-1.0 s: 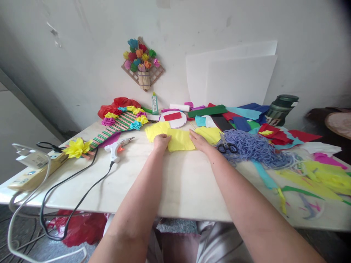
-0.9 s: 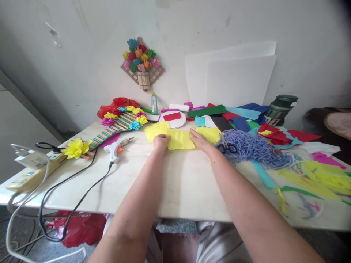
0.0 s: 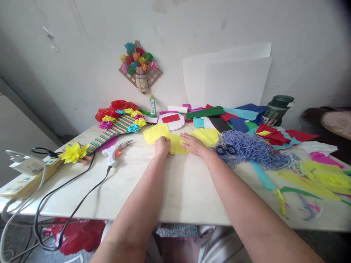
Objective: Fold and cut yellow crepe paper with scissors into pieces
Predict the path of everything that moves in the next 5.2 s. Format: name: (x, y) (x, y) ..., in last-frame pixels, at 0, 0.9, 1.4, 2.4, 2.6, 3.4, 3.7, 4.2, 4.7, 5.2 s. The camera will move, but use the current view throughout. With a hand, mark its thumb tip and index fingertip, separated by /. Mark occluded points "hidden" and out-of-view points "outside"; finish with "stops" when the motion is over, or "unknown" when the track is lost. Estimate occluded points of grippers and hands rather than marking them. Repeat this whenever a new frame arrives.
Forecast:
right hand: (182, 143)/(179, 136) (184, 146)/(181, 139) (184, 145)/(182, 139) (174, 149)/(172, 143) (183, 146)/(181, 139) (189, 137)/(182, 132) (169, 149)/(167, 140) (176, 146)/(175, 140) stops

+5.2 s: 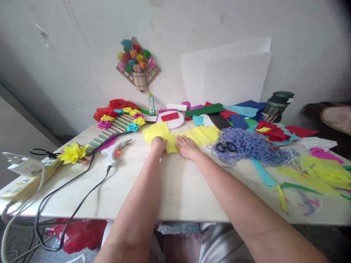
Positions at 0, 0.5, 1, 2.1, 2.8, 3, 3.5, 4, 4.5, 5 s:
yellow crepe paper piece: (172, 144) (171, 142) (174, 142) (177, 144) (177, 144) (176, 144) (177, 142) (178, 140) (180, 139) (179, 142)
left hand: (166, 143)/(165, 144) (168, 140)/(168, 142) (169, 138)/(171, 139) (173, 143)/(173, 141) (173, 143)/(173, 142) (174, 144)/(170, 141) (176, 146)/(172, 144) (178, 144)/(176, 143) (179, 144)/(180, 145) (177, 142)/(178, 139)
right hand: (176, 144)/(176, 138) (173, 146)/(174, 139) (176, 147)/(175, 139) (178, 152)/(178, 137) (180, 147)/(174, 144) (180, 148)/(174, 144) (179, 148)/(174, 143) (181, 148)/(177, 143) stops

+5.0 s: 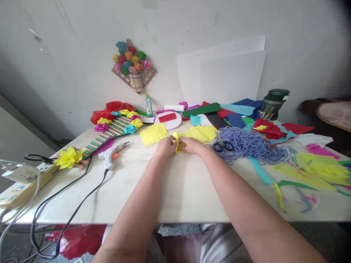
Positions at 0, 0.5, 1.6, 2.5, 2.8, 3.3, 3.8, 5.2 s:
left hand: (175, 143)/(176, 140) (179, 143)/(180, 142) (181, 145)/(180, 142) (177, 141)/(174, 138) (176, 142)/(174, 140) (174, 139)/(171, 137) (175, 136)/(174, 134) (171, 137)/(170, 133)
right hand: (177, 149)/(175, 144) (178, 148)/(174, 143) (181, 143)/(175, 139) (180, 147)/(178, 130) (180, 147)/(177, 131) (183, 139)/(179, 131) (181, 142)/(178, 137) (176, 146)/(174, 143)

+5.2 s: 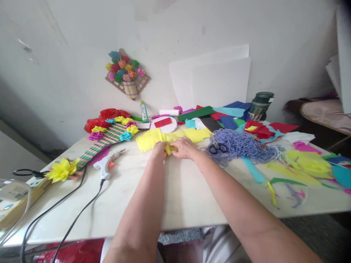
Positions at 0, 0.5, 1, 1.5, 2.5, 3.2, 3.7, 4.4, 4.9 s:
yellow crepe paper piece: (169, 145) (167, 145) (166, 143) (167, 141) (168, 140) (167, 140) stops
black-handled scissors: (217, 146) (217, 146) (217, 146) (217, 146) (217, 146) (215, 147) (213, 147) (208, 130) (194, 142)
right hand: (173, 151)/(171, 148) (169, 153)/(171, 152) (168, 148)/(168, 147) (171, 146)/(171, 148) (194, 136)/(194, 137) (214, 145)/(215, 140) (213, 149)/(215, 142) (206, 134)/(209, 126) (192, 143)/(192, 147)

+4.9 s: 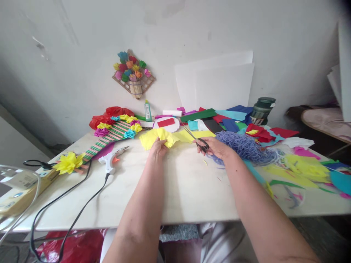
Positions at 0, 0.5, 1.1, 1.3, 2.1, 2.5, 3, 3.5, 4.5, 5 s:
black-handled scissors: (198, 142) (192, 151) (187, 149) (183, 149) stops
right hand: (196, 142)/(195, 146) (190, 153)/(190, 156) (185, 147)/(184, 152) (181, 145)/(181, 151) (180, 147)/(180, 152) stops

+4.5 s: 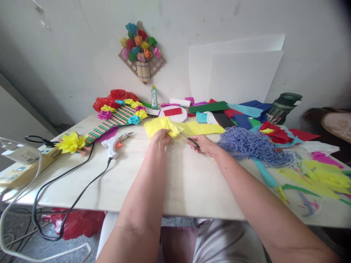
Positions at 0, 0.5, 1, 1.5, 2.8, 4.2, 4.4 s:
left hand: (170, 130)/(167, 122) (171, 130)/(169, 124) (173, 130)/(171, 125) (173, 130)/(171, 124) (176, 130)/(174, 124) stops

